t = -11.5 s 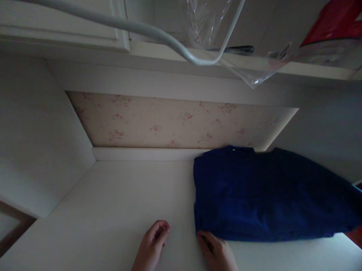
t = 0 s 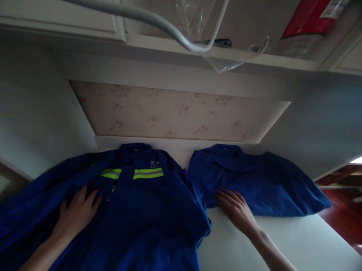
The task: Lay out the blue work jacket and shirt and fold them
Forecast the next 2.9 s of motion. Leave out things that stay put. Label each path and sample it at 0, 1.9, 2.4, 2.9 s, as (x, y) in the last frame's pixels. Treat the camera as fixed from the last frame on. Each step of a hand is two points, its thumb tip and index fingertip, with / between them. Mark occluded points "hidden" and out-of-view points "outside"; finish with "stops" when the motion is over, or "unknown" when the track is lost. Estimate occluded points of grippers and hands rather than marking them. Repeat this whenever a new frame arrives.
blue work shirt: (257, 183) (244, 214) (185, 204) (112, 190)
left hand: (99, 200)/(99, 194) (186, 220)/(197, 199) unknown
right hand: (222, 203)/(218, 195) (277, 192)/(281, 196) unknown

